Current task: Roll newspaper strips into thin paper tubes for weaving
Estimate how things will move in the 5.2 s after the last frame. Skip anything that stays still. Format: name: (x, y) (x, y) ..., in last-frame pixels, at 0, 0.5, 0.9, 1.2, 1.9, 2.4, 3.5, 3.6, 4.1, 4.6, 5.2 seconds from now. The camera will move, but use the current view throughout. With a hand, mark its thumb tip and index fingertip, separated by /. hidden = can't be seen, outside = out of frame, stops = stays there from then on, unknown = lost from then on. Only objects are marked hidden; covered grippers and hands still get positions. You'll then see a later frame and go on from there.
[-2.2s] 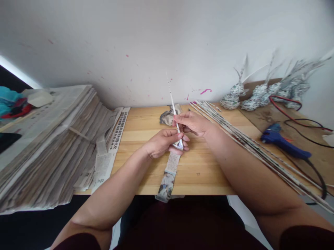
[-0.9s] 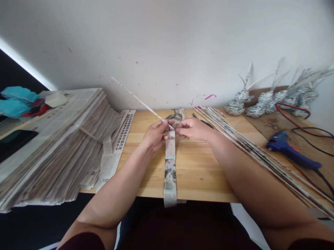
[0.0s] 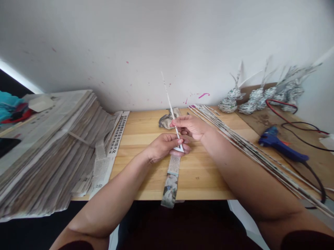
right hand: (170, 122)/(171, 126) (174, 121)/(172, 128) (169, 119)/(176, 125) (174, 120)/(170, 128) (170, 122)/(172, 128) (171, 128)/(174, 131) (169, 130)/(172, 130) (170, 127)/(174, 130) (171, 122)/(167, 128) (170, 124)/(173, 128) (173, 116)/(176, 121)

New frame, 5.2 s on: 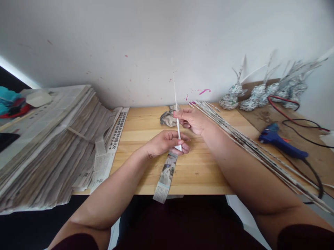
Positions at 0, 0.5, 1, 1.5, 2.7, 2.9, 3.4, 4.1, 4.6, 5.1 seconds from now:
partly rolled newspaper strip: (180, 144) (181, 145) (178, 142) (179, 142) (165, 126) (166, 126) (172, 133) (173, 129) (179, 114) (171, 112)
left hand: (185, 142)/(188, 140) (186, 143)/(189, 141) (185, 139)/(187, 138) (185, 139)/(188, 138) (165, 116)/(166, 116) (166, 116)/(168, 116) (177, 128)/(179, 134) (176, 130)/(171, 118) (168, 143)/(168, 133) (109, 88)/(112, 76)
right hand: (173, 112)/(177, 117) (174, 111)/(173, 118) (169, 118)/(172, 121) (170, 120)/(170, 127) (166, 125)/(170, 128) (170, 124)/(173, 127) (169, 127)/(166, 125) (167, 128)/(172, 131) (178, 106)/(179, 110) (174, 108)/(177, 111)

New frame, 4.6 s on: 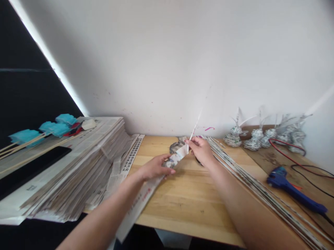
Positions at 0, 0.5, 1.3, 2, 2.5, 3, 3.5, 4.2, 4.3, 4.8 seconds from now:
partly rolled newspaper strip: (186, 147) (180, 144) (168, 150) (163, 155) (163, 156) stops
left hand: (176, 172)/(176, 162) (136, 122)/(140, 115) (166, 148)/(165, 149) (160, 150)/(159, 150) stops
right hand: (186, 140)/(187, 143) (182, 142)/(184, 144) (172, 147)/(171, 153) (170, 156)/(171, 156) (170, 159)/(173, 161) (171, 159)/(172, 165) (171, 159)/(171, 166) (169, 163)/(171, 165) stops

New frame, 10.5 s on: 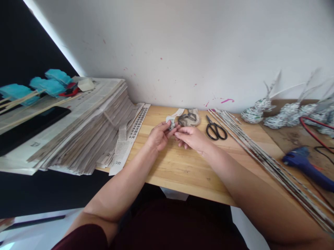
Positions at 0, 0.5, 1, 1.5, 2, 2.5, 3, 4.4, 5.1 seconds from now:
partly rolled newspaper strip: (173, 131) (170, 137) (173, 136) (171, 137) (171, 138) (170, 138) (170, 138) (170, 138) (171, 136)
left hand: (170, 122)/(171, 122) (165, 118)/(165, 118) (167, 134)/(170, 132) (172, 139)/(171, 136) (173, 140)/(172, 136) (172, 140)/(171, 136) (171, 140)/(170, 136) (168, 138)/(169, 137) (171, 138)/(172, 135)
right hand: (175, 134)/(174, 136) (174, 140)/(174, 142) (175, 138)/(176, 139) (173, 140)/(175, 139) (174, 140)/(174, 138) (173, 140)/(172, 138) (174, 141)/(171, 141) (172, 140)/(172, 140) (172, 137)/(175, 137)

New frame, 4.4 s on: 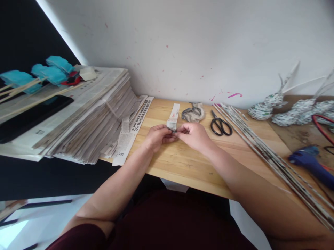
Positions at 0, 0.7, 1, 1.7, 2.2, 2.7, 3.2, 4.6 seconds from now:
left hand: (171, 132)/(172, 130) (175, 132)/(175, 129) (176, 130)/(175, 130) (176, 128)/(173, 129) (174, 128)/(172, 128) (172, 126)/(171, 127) stops

